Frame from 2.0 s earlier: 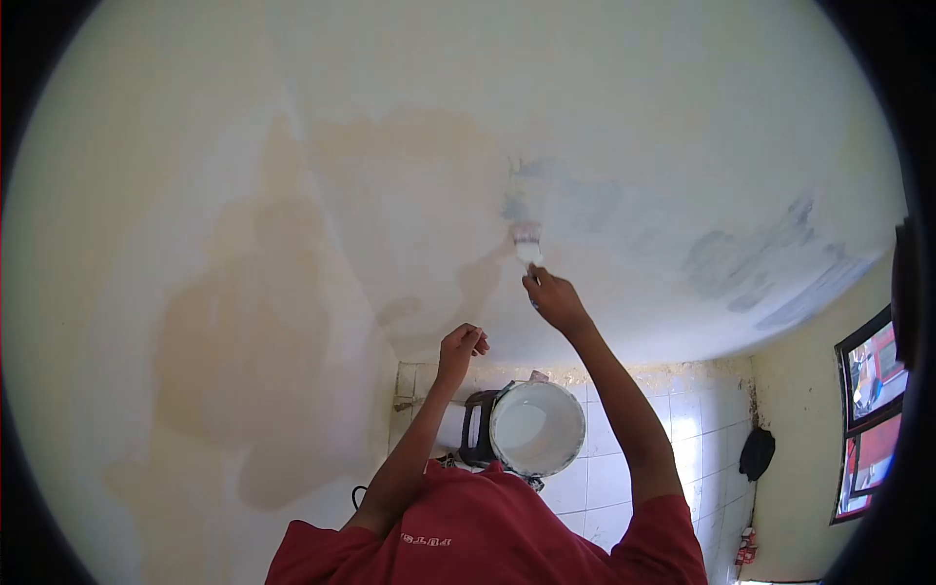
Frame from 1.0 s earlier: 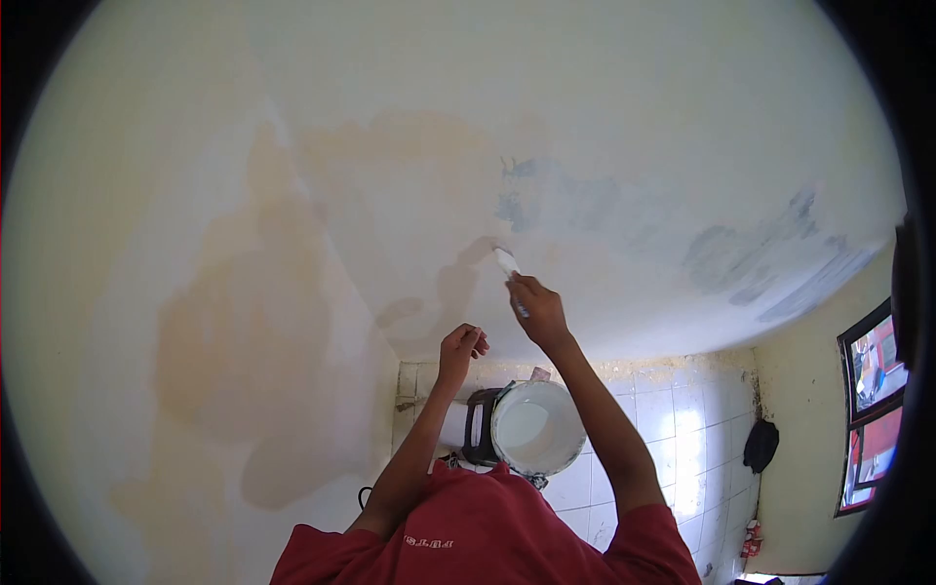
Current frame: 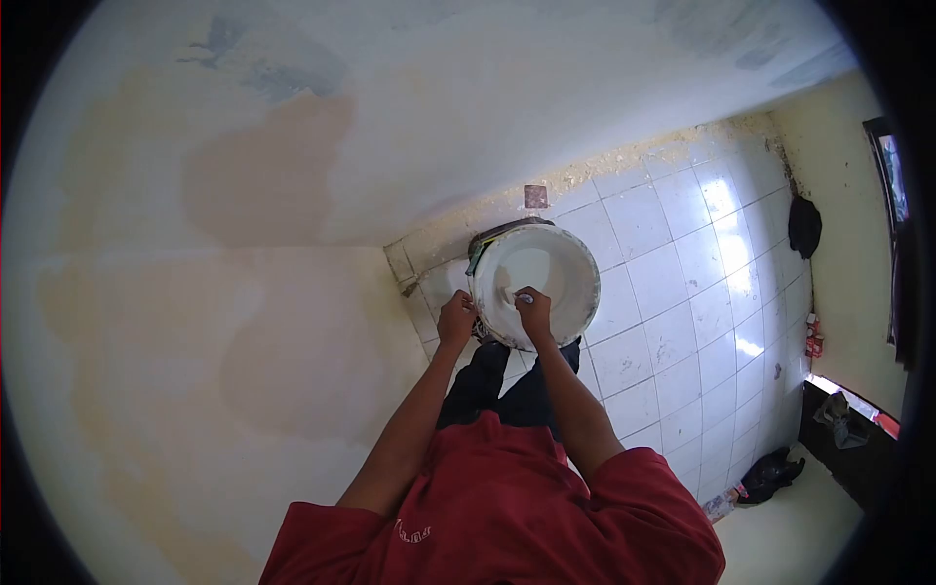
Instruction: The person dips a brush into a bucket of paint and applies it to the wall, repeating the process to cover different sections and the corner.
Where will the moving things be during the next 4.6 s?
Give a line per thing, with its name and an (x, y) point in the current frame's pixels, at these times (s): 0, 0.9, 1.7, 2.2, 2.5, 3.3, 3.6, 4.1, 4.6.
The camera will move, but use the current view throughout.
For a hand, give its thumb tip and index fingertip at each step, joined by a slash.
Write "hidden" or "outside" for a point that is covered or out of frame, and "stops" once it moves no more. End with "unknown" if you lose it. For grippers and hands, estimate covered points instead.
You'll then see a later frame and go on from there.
paintbrush with blue and white handle: (516, 297) (521, 301) (519, 306) (514, 302) (513, 302) (511, 278) (334, 175) (202, 121) (202, 166)
left hand: (479, 310)/(470, 301) (476, 306)/(469, 301) (477, 306)/(469, 302) (476, 307)/(468, 302) (476, 307)/(469, 303) (407, 273)/(417, 278) (357, 247)/(373, 250) (339, 261)/(356, 263) (335, 262)/(354, 264)
right hand: (518, 299)/(516, 295) (530, 290)/(532, 299) (522, 303)/(524, 303) (524, 307)/(517, 306) (519, 307)/(515, 305) (523, 295)/(518, 278) (369, 205)/(341, 188) (235, 126)/(207, 123) (243, 188)/(211, 180)

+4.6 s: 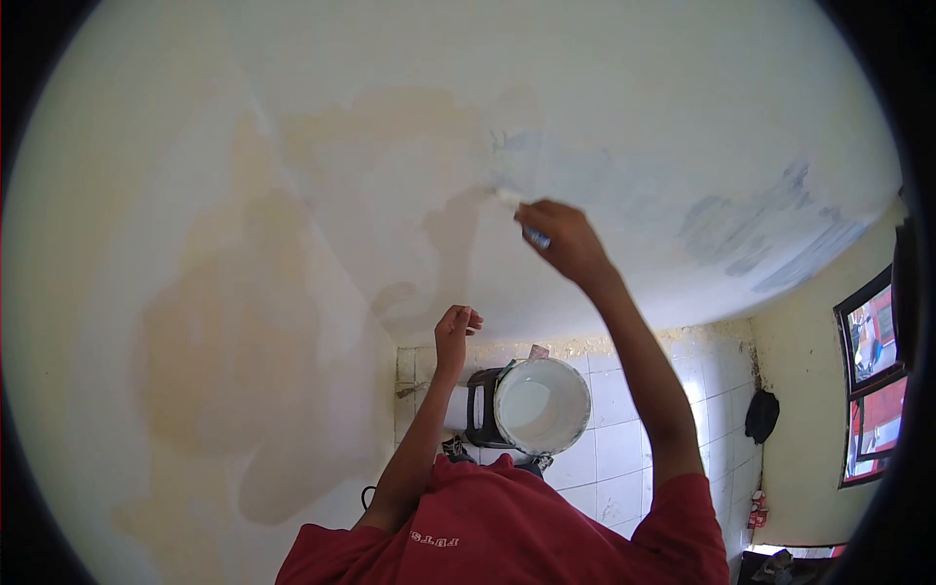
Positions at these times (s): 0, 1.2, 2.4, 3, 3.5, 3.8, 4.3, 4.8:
paintbrush with blue and white handle: (516, 206) (517, 230) (523, 127) (536, 155) (538, 211) (575, 114) (506, 207) (527, 191)
left hand: (467, 308)/(475, 316) (459, 322)/(467, 330) (448, 309)/(460, 317) (449, 298)/(461, 307) unknown
right hand: (528, 231)/(520, 216) (527, 245)/(522, 239) (537, 147)/(533, 131) (551, 167)/(545, 156) (549, 226)/(542, 217) (586, 131)/(584, 118) (517, 216)/(508, 208) (542, 199)/(538, 190)

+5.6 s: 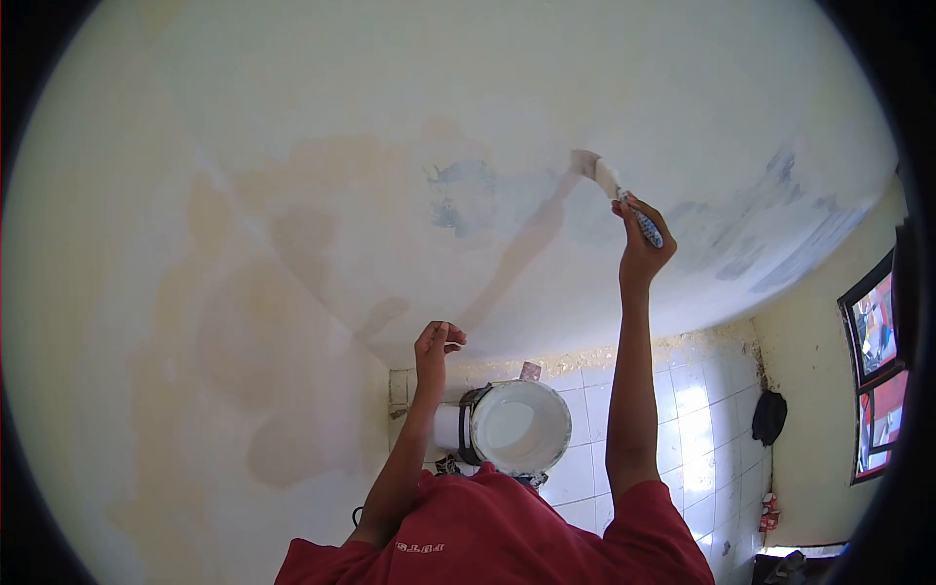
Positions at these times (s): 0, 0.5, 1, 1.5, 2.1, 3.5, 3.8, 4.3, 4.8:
paintbrush with blue and white handle: (614, 189) (543, 272) (491, 272) (439, 222) (464, 251) (486, 219) (493, 195) (441, 234) (436, 207)
left hand: (444, 323)/(456, 332) (437, 324)/(448, 331) (425, 326)/(437, 332) (424, 324)/(437, 332) (405, 320)/(416, 327) (411, 320)/(422, 327) (410, 321)/(422, 328) (408, 321)/(419, 329) (397, 319)/(407, 326)
right hand: (624, 207)/(626, 198) (552, 285)/(553, 277) (503, 284)/(500, 274) (453, 235)/(445, 225) (475, 260)/(466, 252) (500, 228)/(492, 219) (510, 204)/(501, 197) (454, 245)/(447, 237) (445, 252)/(436, 238)

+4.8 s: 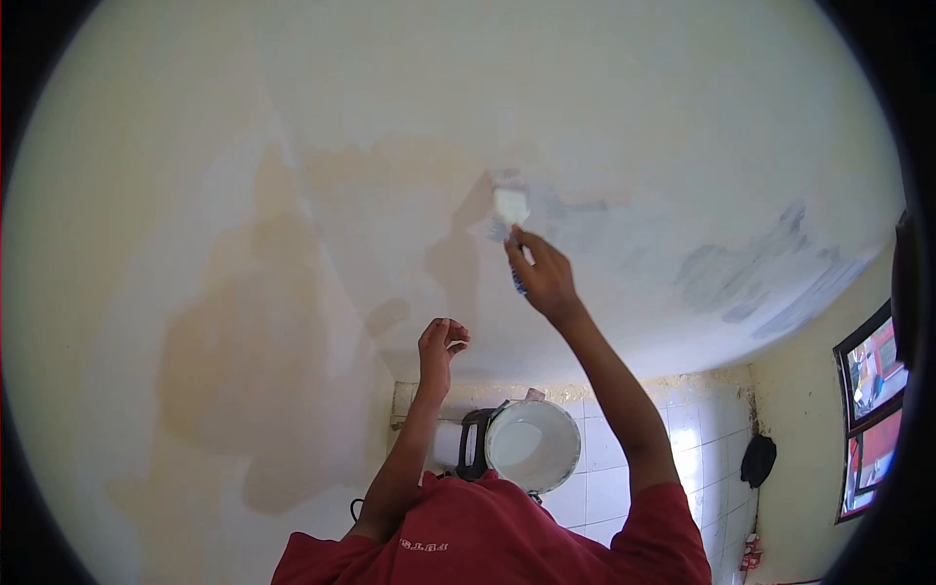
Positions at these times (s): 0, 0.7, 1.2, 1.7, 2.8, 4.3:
paintbrush with blue and white handle: (513, 216) (533, 184) (495, 275) (528, 209) (546, 269) (515, 452)
left hand: (447, 321)/(456, 330) (447, 328)/(457, 336) (451, 331)/(461, 341) (457, 330)/(467, 340) (474, 334)/(485, 343) (480, 457)/(475, 453)
right hand: (515, 260)/(511, 245) (537, 227)/(532, 212) (501, 307)/(497, 299) (531, 257)/(528, 243) (548, 302)/(544, 291) (517, 452)/(516, 451)

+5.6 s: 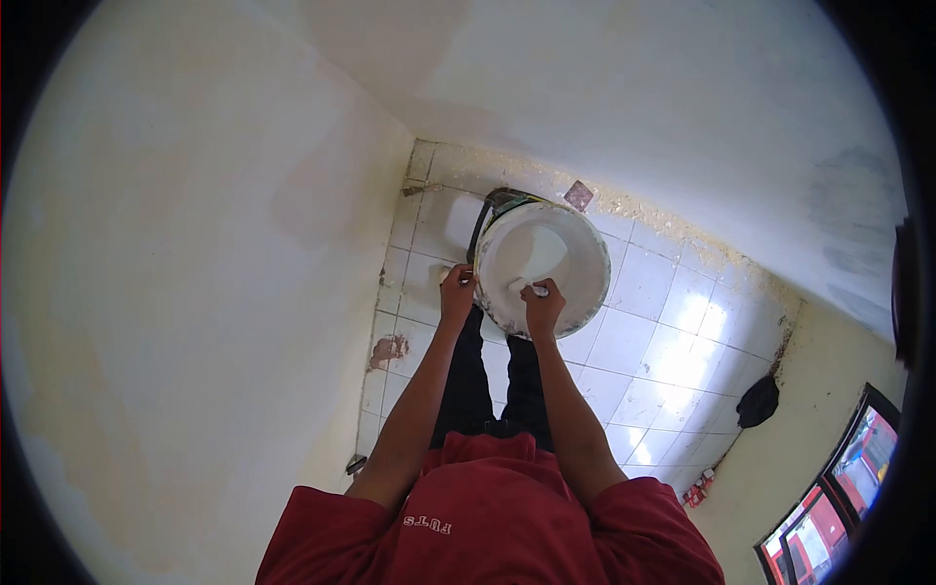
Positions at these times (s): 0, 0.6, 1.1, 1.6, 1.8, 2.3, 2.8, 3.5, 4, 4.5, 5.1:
paintbrush with blue and white handle: (526, 288) (522, 289) (516, 290) (535, 278) (542, 281) (571, 307) (562, 314) hidden hidden hidden hidden
left hand: (478, 276)/(473, 267) (478, 277)/(473, 266) (478, 276)/(474, 266) (479, 274)/(471, 262) (476, 269)/(465, 256) (530, 308)/(528, 304) (490, 304)/(488, 299) (261, 33)/(282, 36) (250, 74)/(272, 82) (240, 80)/(260, 93) (214, 86)/(236, 92)
right hand: (530, 287)/(535, 289) (526, 288)/(530, 286) (521, 293)/(519, 291) (539, 282)/(542, 277) (546, 291)/(549, 283) (570, 317)/(572, 310) (566, 325)/(567, 311) unknown

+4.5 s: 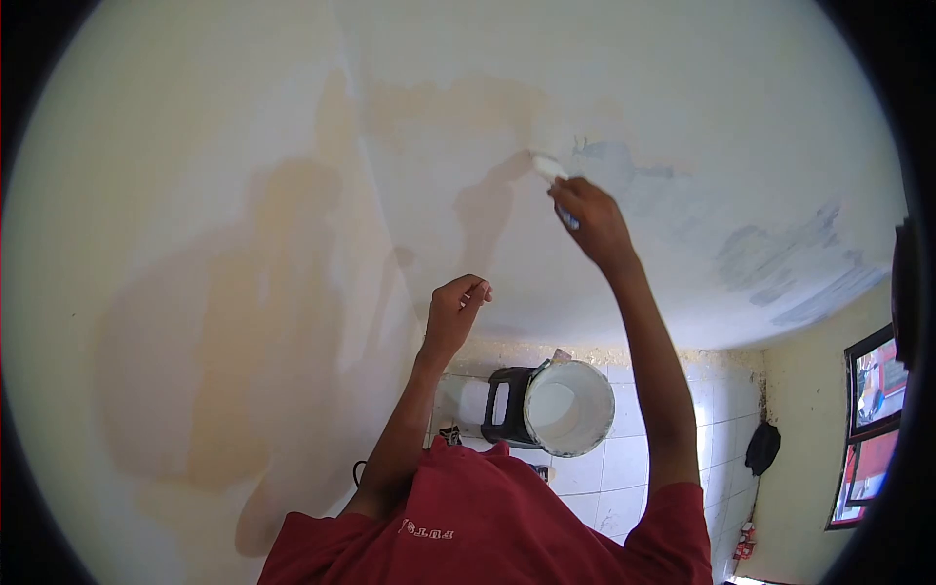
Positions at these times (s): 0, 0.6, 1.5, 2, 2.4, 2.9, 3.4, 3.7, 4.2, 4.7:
paintbrush with blue and white handle: (553, 175) (519, 183) (490, 183) (474, 116) (462, 136) (448, 163) (426, 90) (415, 165) (409, 96) (404, 171)
left hand: (484, 285)/(489, 294) (472, 283)/(479, 291) (457, 279)/(464, 287) (452, 278)/(459, 286) (448, 274)/(454, 281) (431, 274)/(438, 281) (427, 273)/(434, 279) (418, 272)/(426, 278) stops
right hand: (561, 206)/(553, 191) (528, 219)/(519, 204) (501, 207)/(490, 193) (485, 158)/(477, 147) (476, 167)/(463, 154) (461, 200)/(449, 188) (441, 134)/(430, 120) (430, 198)/(418, 186) (420, 135)/(412, 126) (421, 187)/(405, 176)

